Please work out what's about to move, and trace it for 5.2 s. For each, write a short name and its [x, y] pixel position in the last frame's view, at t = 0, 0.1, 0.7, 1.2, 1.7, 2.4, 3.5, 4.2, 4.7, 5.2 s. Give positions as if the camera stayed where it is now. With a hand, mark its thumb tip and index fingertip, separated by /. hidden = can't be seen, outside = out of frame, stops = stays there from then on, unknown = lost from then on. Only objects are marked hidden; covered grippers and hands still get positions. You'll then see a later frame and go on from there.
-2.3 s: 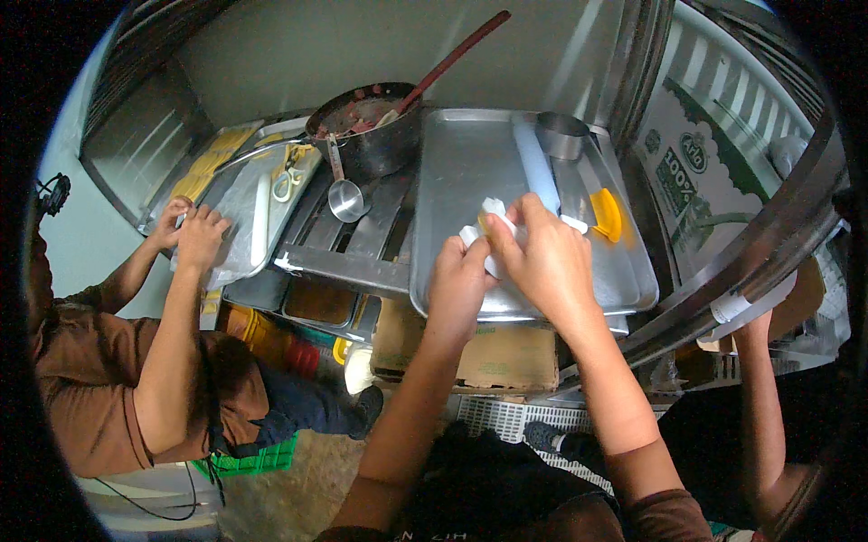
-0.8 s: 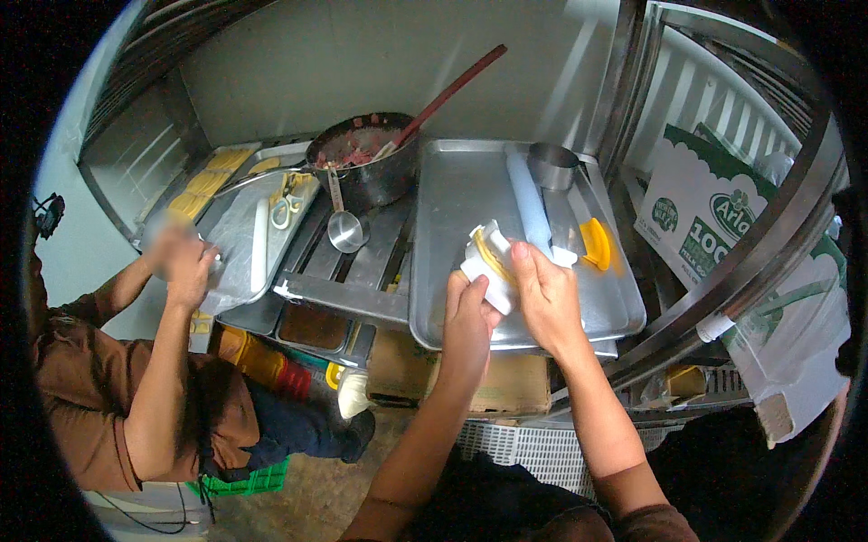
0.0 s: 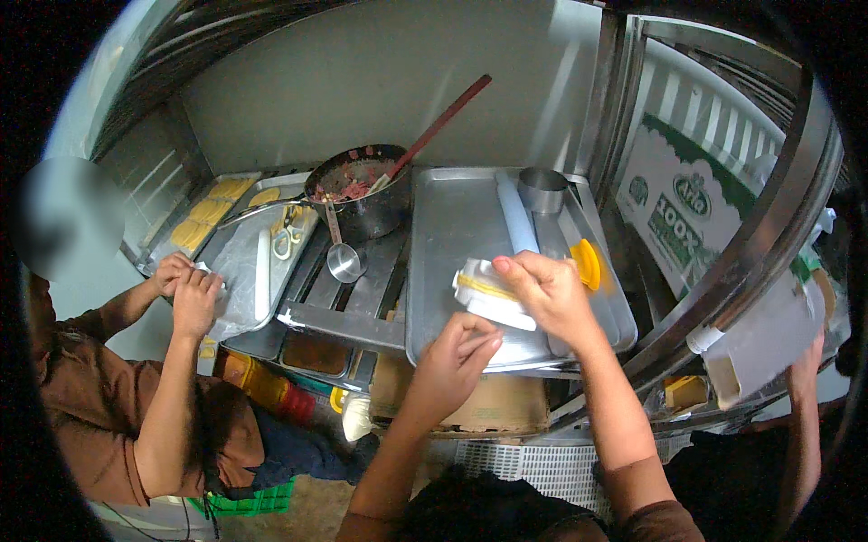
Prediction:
white dumpling press with filled dough: [492, 293] [504, 307] [488, 333] [483, 308] [475, 288] [476, 318] [491, 317] [483, 357] [482, 357] [470, 321]
left hand: [502, 345]/[481, 323] [486, 350]/[444, 309] [502, 339]/[478, 308] [494, 312]/[471, 288] [491, 304]/[443, 285] [478, 332]/[466, 334] [447, 339]/[425, 308] [468, 363]/[464, 322] [468, 363]/[464, 321] [454, 347]/[393, 262]
right hand: [497, 267]/[499, 276] [505, 271]/[509, 284] [475, 331]/[496, 301] [466, 302]/[487, 282] [511, 274]/[510, 252] [485, 332]/[493, 323] [489, 369]/[510, 314] [506, 384]/[501, 329] [507, 383]/[498, 327] [486, 354]/[501, 304]

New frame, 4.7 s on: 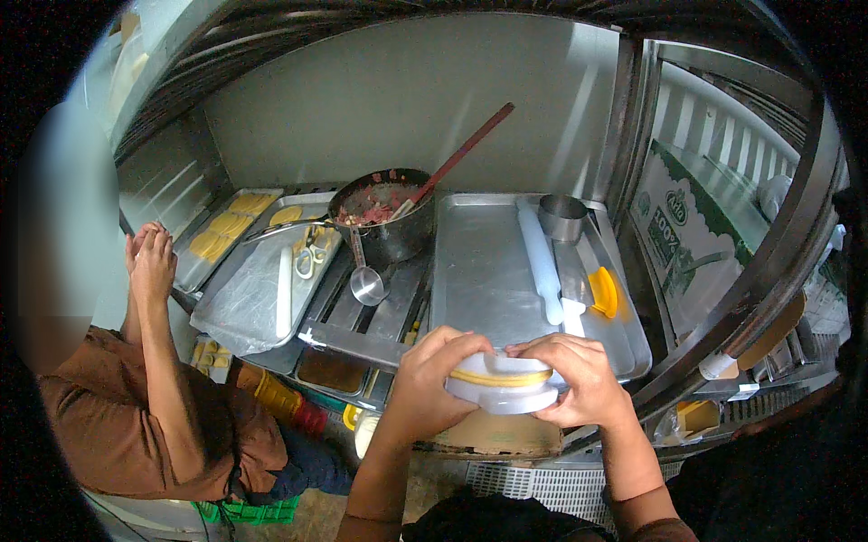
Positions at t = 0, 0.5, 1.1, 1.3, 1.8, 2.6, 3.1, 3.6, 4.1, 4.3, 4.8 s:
white dumpling press with filled dough: [502, 382] [492, 347] [489, 347] [493, 346] [498, 338] [453, 365] [417, 377] [411, 396] [458, 446] [488, 460] [502, 436]
left hand: [488, 387]/[486, 348] [476, 372]/[418, 288] [504, 387]/[462, 324] [515, 382]/[463, 323] [520, 375]/[465, 330] [495, 418]/[406, 358] [458, 431]/[379, 364] [458, 459]/[378, 365] [447, 479]/[315, 388] [464, 479]/[470, 429] [482, 458]/[481, 406]
right hand: [525, 408]/[519, 354] [506, 379]/[522, 332] [490, 371]/[516, 320] [495, 369]/[529, 319] [516, 356]/[534, 321] [472, 372]/[476, 350] [428, 388]/[448, 359] [463, 408]/[444, 389] [476, 443]/[481, 403] [498, 445]/[503, 416] [518, 439]/[522, 401]

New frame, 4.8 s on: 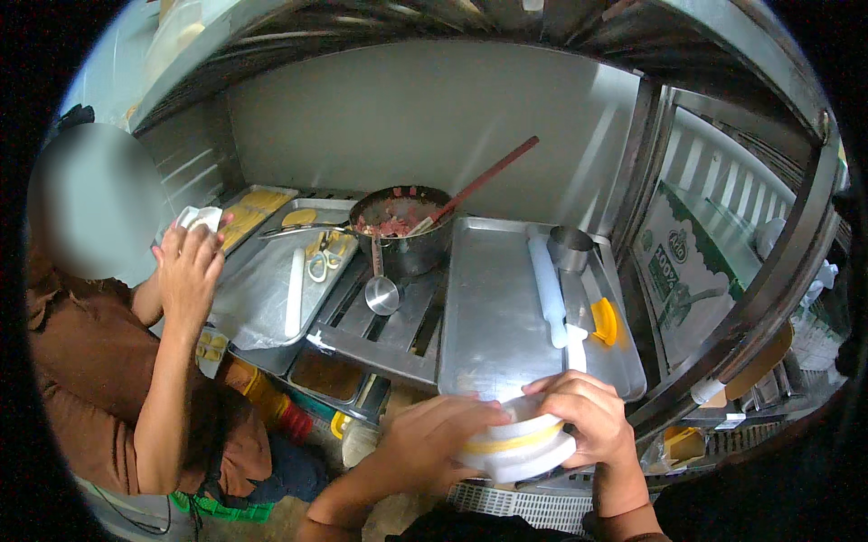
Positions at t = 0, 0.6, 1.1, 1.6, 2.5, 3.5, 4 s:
white dumpling press with filled dough: [515, 440] [515, 469] [507, 338] [529, 400] [524, 361] [535, 375] [543, 351]
left hand: [492, 463]/[499, 411] [499, 457]/[479, 437] [545, 374]/[472, 309] [547, 439]/[507, 373] [558, 372]/[509, 338] [547, 394]/[529, 363] [553, 368]/[531, 343]
right hand: [528, 445]/[537, 408] [544, 449]/[559, 416] [544, 346]/[530, 291] [540, 415]/[549, 371] [561, 334]/[550, 339] [589, 389]/[543, 333] [592, 351]/[544, 326]

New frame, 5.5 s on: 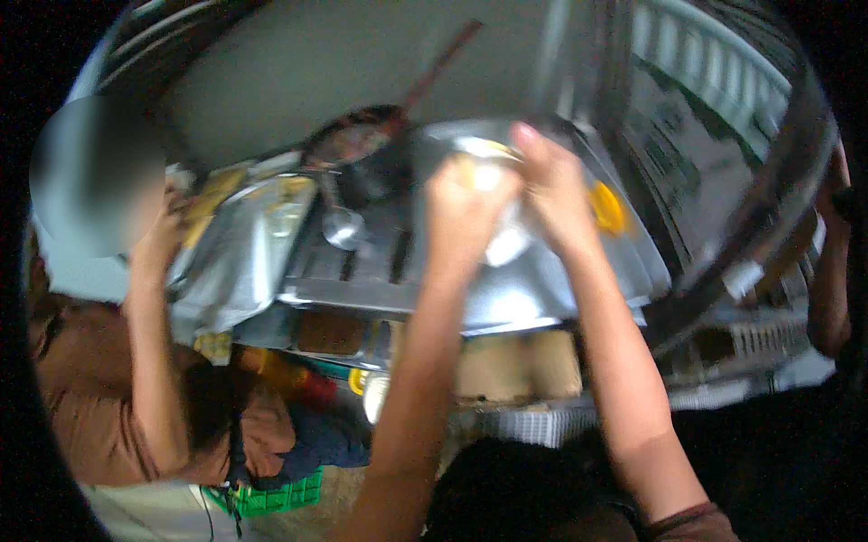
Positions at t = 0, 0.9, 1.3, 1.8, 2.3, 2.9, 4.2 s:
white dumpling press with filled dough: [496, 196] [515, 180] [520, 189] [506, 180] [479, 184] [493, 228] [478, 247]
left hand: [515, 176]/[499, 163] [530, 187]/[508, 172] [534, 196]/[515, 178] [527, 173]/[501, 162] [488, 155]/[487, 154] [498, 226]/[496, 230] [482, 248]/[497, 255]
right hand: [515, 128]/[512, 166] [575, 152]/[528, 169] [574, 158]/[528, 176] [551, 133]/[515, 157] [516, 127]/[491, 152] [496, 209]/[496, 208] [478, 227]/[492, 228]

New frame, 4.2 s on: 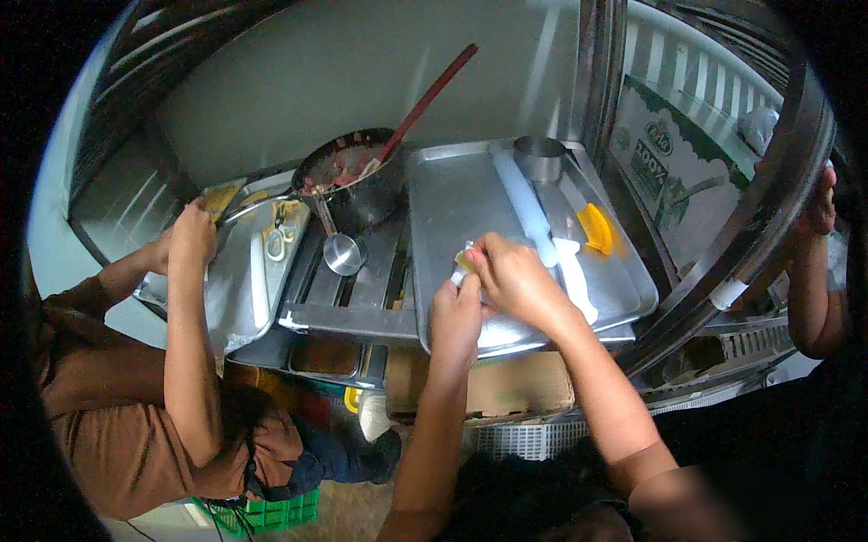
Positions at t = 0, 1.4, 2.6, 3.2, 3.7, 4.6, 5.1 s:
white dumpling press with filled dough: [471, 271] [506, 276] [488, 263] [511, 275] [488, 291] [445, 329] [496, 403]
left hand: [475, 272]/[489, 277] [474, 235]/[478, 249] [445, 262]/[464, 255] [505, 300]/[501, 288] [532, 339]/[491, 304] [462, 375]/[405, 319] [496, 443]/[463, 370]
right hand: [470, 253]/[484, 252] [490, 214]/[490, 234] [507, 205]/[492, 246] [537, 276]/[535, 300] [536, 337]/[516, 319] [507, 352]/[512, 269] [507, 408]/[511, 347]

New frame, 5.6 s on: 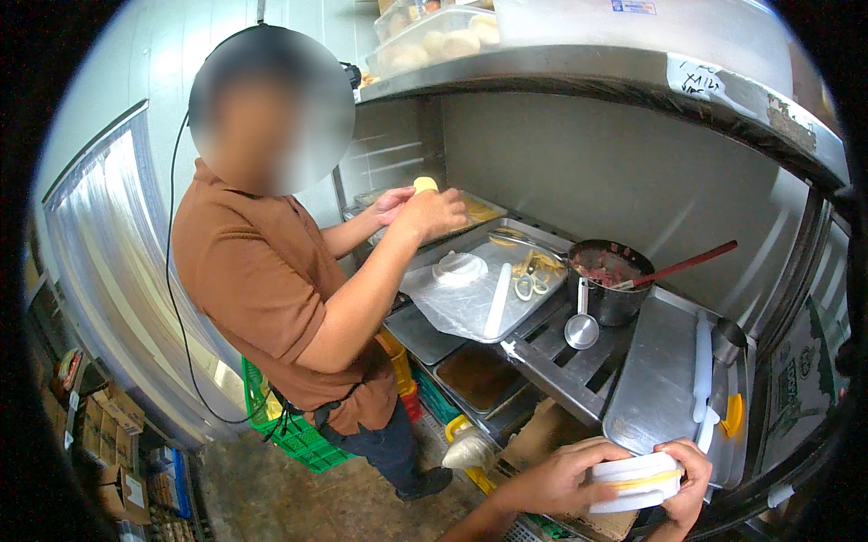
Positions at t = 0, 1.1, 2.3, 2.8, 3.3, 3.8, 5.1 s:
white dumpling press with filled dough: [633, 482] [649, 407] [666, 414] [663, 414] [665, 413] [678, 401] [679, 402]
left hand: [617, 492]/[629, 453] [621, 404]/[626, 401] [634, 428]/[631, 427] [616, 475]/[619, 463] [623, 491]/[626, 468] [655, 464]/[668, 445] [666, 462]/[672, 454]
right hand: [645, 477]/[661, 450] [683, 401]/[669, 408] [684, 410]/[671, 430] [684, 422]/[675, 428] [680, 429]/[679, 420] [681, 432]/[678, 426] [692, 432]/[683, 430]

